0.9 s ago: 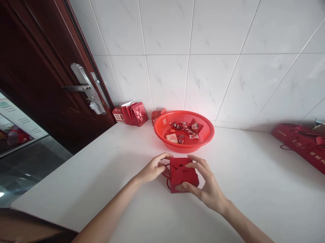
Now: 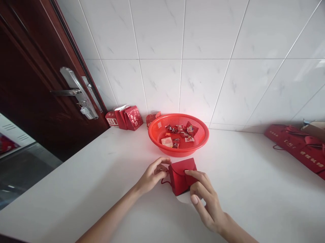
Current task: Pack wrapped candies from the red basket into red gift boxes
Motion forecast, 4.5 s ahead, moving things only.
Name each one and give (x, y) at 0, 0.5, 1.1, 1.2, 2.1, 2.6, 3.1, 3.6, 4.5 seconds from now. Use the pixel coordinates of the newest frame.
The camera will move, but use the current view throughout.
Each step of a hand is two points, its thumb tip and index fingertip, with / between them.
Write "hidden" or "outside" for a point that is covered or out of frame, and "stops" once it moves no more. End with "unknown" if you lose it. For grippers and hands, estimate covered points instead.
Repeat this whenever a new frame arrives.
red gift box with cord handles: (183, 176) (181, 176) (175, 178) (174, 178) (177, 180) (179, 180) (176, 185) (185, 195) (194, 183)
left hand: (168, 173)/(171, 163) (178, 176)/(178, 165) (170, 157)/(169, 167) (169, 156)/(168, 167) (183, 179)/(176, 158) (186, 180)/(177, 158) (161, 182)/(176, 163) (173, 214)/(191, 173) (179, 213)/(197, 176)
right hand: (193, 196)/(193, 200) (186, 198)/(182, 202) (178, 198)/(181, 210) (175, 203)/(179, 210) (182, 207)/(185, 188) (185, 209)/(184, 188) (186, 231)/(194, 203) (212, 204)/(206, 217) (205, 215)/(193, 199)

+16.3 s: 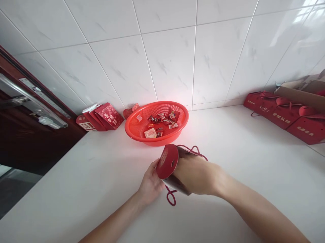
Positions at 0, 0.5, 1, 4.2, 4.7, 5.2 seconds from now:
red gift box with cord handles: (175, 167) (178, 168) (174, 177) (184, 169) (180, 159) (182, 166)
right hand: (185, 180)/(184, 185) (186, 180)/(182, 186) (186, 204)/(185, 211) unknown

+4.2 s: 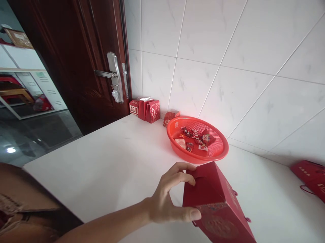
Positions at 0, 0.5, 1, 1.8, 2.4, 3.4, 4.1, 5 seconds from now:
red gift box with cord handles: (216, 202) (208, 187) (206, 195) (196, 182) (193, 180) (190, 179) stops
bunch of red wrapped candies: (208, 138) (208, 138) (208, 138) (208, 138) (208, 138) (208, 138) (208, 139) (207, 146)
pale pink candy packet: (180, 144) (180, 144) (180, 144) (180, 144) (180, 144) hidden (194, 141) (183, 146)
left hand: (202, 222)/(197, 190) (185, 165)/(192, 168) (192, 183)/(194, 188) (195, 168)/(191, 176) (181, 162)/(190, 158) unknown

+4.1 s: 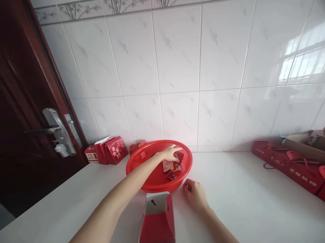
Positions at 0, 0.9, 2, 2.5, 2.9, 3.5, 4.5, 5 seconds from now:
bunch of red wrapped candies: (178, 158) (178, 167) (160, 173) (159, 169) (160, 167) (152, 169) (145, 170) (158, 156)
pale pink candy packet: (168, 165) (155, 179) (149, 181) stops
left hand: (177, 162)/(180, 150) (177, 177)/(179, 171) (162, 177)/(166, 174) (157, 175)/(164, 174) (160, 175)/(159, 172) (156, 175)/(158, 168) (153, 174)/(154, 158) (163, 147)/(164, 152)

